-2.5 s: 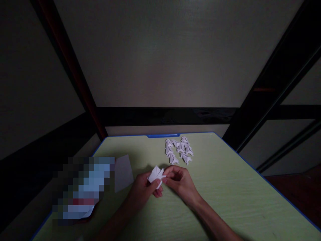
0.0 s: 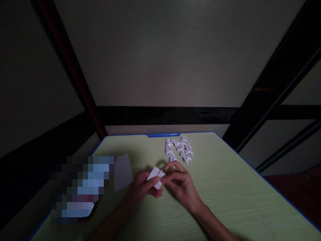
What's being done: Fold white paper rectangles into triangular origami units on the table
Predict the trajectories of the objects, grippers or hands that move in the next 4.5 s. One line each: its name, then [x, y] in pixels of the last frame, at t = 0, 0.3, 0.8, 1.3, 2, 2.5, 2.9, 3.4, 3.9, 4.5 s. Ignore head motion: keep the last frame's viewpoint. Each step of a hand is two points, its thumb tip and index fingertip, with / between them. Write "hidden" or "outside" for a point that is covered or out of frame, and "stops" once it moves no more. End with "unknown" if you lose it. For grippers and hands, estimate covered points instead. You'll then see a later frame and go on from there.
left hand: [162, 177]/[162, 183] [159, 174]/[159, 179] [161, 175]/[161, 179] [161, 175]/[161, 177] [163, 175]/[163, 178] [163, 175]/[162, 177] [158, 173]/[160, 175] [162, 175]/[163, 179] [161, 174]/[163, 176] [162, 174]/[163, 176]
right hand: [163, 180]/[160, 183] [164, 174]/[166, 177] [162, 177]/[165, 184] [163, 180]/[164, 184] [164, 180]/[165, 184] [163, 181]/[164, 186] [164, 178]/[165, 179] [160, 179]/[165, 182] [164, 173]/[165, 179] [163, 178]/[164, 181]

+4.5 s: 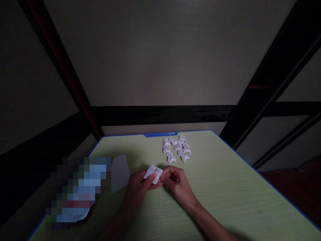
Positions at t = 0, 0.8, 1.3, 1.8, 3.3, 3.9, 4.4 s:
white folded origami paper: [153, 174] [156, 174] [154, 176] [151, 176] [156, 182] [161, 192] [155, 179]
left hand: [159, 174]/[161, 176] [159, 179]/[156, 190] [162, 175]/[163, 176] [157, 174]/[158, 178] [160, 180]/[159, 185] [164, 191]/[160, 194] [160, 178]/[159, 180]

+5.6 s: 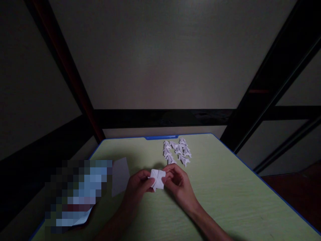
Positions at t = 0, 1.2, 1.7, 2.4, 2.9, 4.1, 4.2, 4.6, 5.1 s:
white folded origami paper: [157, 179] [156, 186] [157, 189] [157, 198] [158, 196] stops
left hand: [156, 179]/[155, 180] [159, 187]/[159, 188] [161, 185]/[159, 192] [160, 190]/[158, 197] stops
right hand: [162, 179]/[164, 173] [162, 184]/[161, 185] [162, 185]/[161, 187] [161, 190]/[161, 192] [160, 188]/[162, 189] [161, 185]/[165, 187] [161, 184]/[165, 186] [161, 185]/[166, 189] [161, 188]/[166, 193]

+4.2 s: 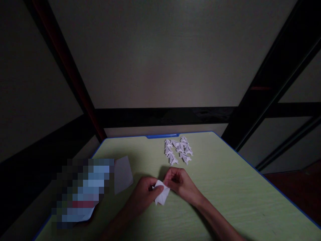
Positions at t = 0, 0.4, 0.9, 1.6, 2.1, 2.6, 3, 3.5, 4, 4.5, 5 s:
white folded origami paper: [161, 192] [161, 191] [160, 192] [160, 185] [159, 188] [160, 185] [159, 181] [155, 175] [155, 174] [155, 174] [157, 176]
left hand: [164, 186]/[162, 194] [164, 185]/[160, 192] [164, 187]/[161, 194] [161, 182]/[161, 187] [162, 185]/[160, 189] [160, 182]/[160, 184] [163, 182]/[162, 186] [157, 175]/[158, 178] [157, 175]/[157, 178] [158, 175]/[158, 176] [162, 177]/[161, 179]
right hand: [163, 182]/[167, 184] [163, 183]/[168, 187] [163, 185]/[168, 191] [165, 177]/[168, 184] [163, 180]/[166, 187] [163, 179]/[167, 184] [162, 180]/[167, 183] [169, 166]/[169, 174] [169, 168]/[174, 175] [168, 170]/[171, 177] [160, 181]/[165, 175]

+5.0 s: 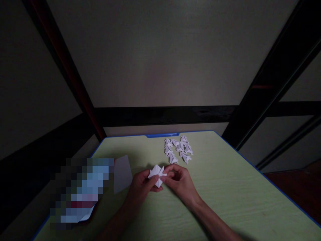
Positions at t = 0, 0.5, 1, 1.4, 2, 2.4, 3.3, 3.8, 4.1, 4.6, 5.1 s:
right hand: [160, 180]/[165, 174] [160, 180]/[162, 176] [161, 179]/[161, 177] [161, 179]/[159, 178] [162, 176]/[165, 178] [162, 177]/[163, 179] [165, 182]/[165, 182] [159, 183]/[164, 185] [161, 180]/[164, 187] [161, 184]/[166, 187] [163, 178]/[168, 184]

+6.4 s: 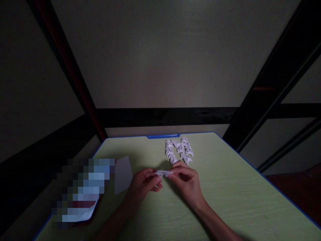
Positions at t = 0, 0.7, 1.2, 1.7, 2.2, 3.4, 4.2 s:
white folded origami paper: [164, 173] [159, 177] [158, 178] [159, 178] [160, 177] [159, 176] [158, 180]
left hand: [161, 177]/[160, 176] [159, 177]/[158, 173] [158, 180]/[156, 171] [161, 180]/[160, 172] [163, 184]/[157, 168] [163, 182]/[157, 166] [162, 181]/[157, 167]
right hand: [167, 175]/[167, 176] [167, 184]/[167, 191] [161, 186]/[158, 188] [159, 185]/[160, 188] [163, 180]/[162, 184] [160, 182]/[168, 182] [164, 182]/[167, 186]

